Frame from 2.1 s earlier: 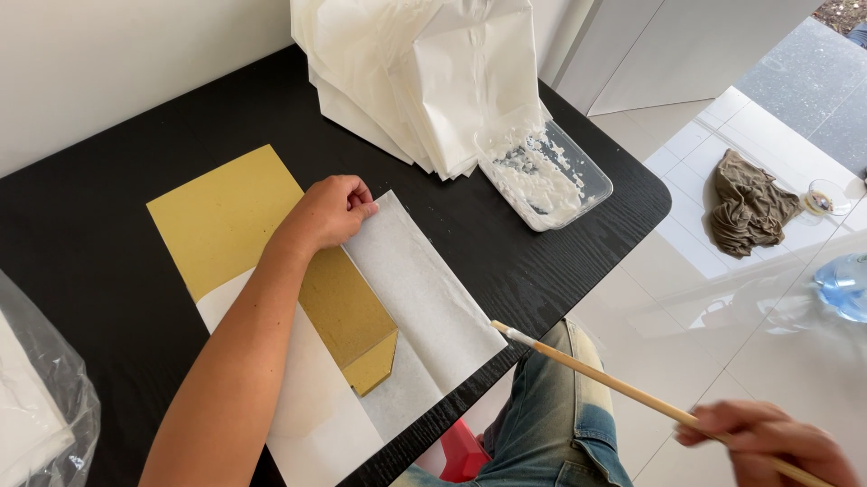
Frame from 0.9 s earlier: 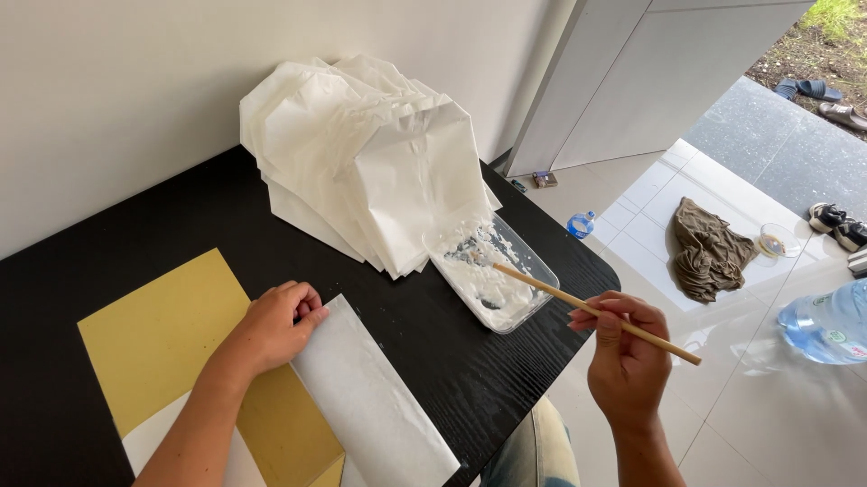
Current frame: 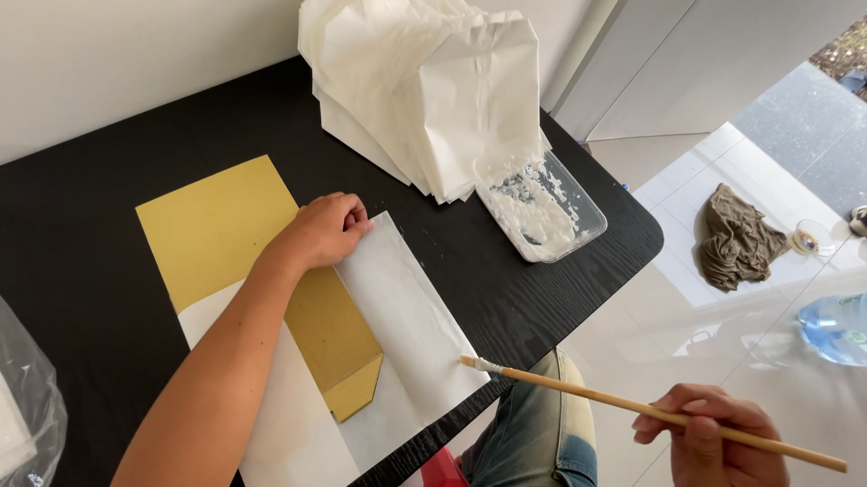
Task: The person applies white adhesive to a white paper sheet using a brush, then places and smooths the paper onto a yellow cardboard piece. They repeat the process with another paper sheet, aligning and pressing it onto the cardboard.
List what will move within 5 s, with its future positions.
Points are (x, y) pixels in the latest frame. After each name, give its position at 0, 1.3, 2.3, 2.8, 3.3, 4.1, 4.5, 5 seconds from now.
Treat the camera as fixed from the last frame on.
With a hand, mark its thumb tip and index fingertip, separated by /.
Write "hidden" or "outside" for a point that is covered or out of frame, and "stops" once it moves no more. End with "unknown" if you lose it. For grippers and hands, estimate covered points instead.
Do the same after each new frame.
wooden glue brush: (653, 413) (653, 449) (684, 441) (649, 403) (652, 443) (654, 418) (578, 377) (626, 442)
right hand: (699, 415)/(690, 405) (685, 453)/(679, 448) (783, 476)/(776, 470) (683, 413)/(673, 404) (710, 464)/(691, 457) (694, 416)/(673, 419) (603, 380)/(590, 382) (694, 452)/(674, 467)

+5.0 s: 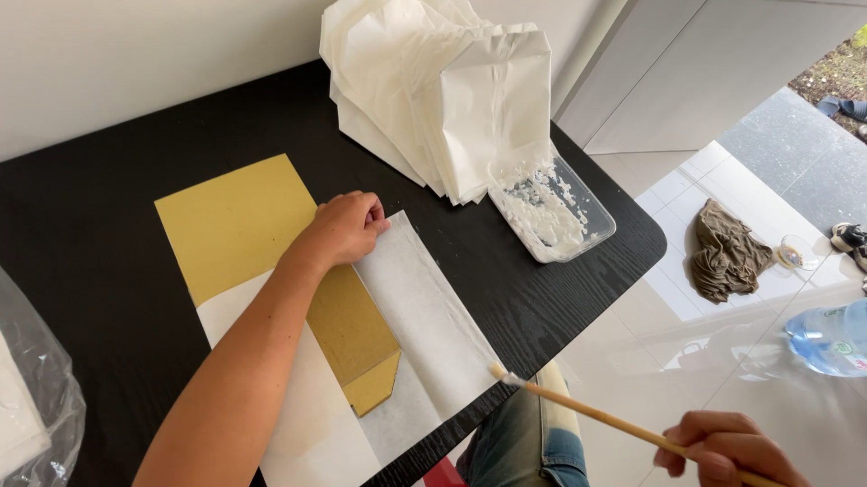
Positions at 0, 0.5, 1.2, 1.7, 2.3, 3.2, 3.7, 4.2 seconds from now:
wooden glue brush: (642, 433) (656, 281) (606, 263) stops
white paper sheet: (366, 363) (369, 357) (378, 350) (375, 348) (376, 358) (336, 376) stops
left hand: (383, 222)/(376, 231) (383, 214)/(373, 228) (384, 213)/(373, 229) (380, 187)/(367, 202) (273, 377)/(239, 326) (343, 416)/(255, 320) (308, 380)/(261, 319) (295, 363)/(266, 313)
right hand: (710, 439)/(689, 455) (674, 301)/(672, 301) (581, 351)/(561, 344) (530, 260)/(452, 279) (469, 254)/(435, 279) (371, 306)/(348, 286) (331, 348)/(301, 318) (299, 363)/(281, 311)

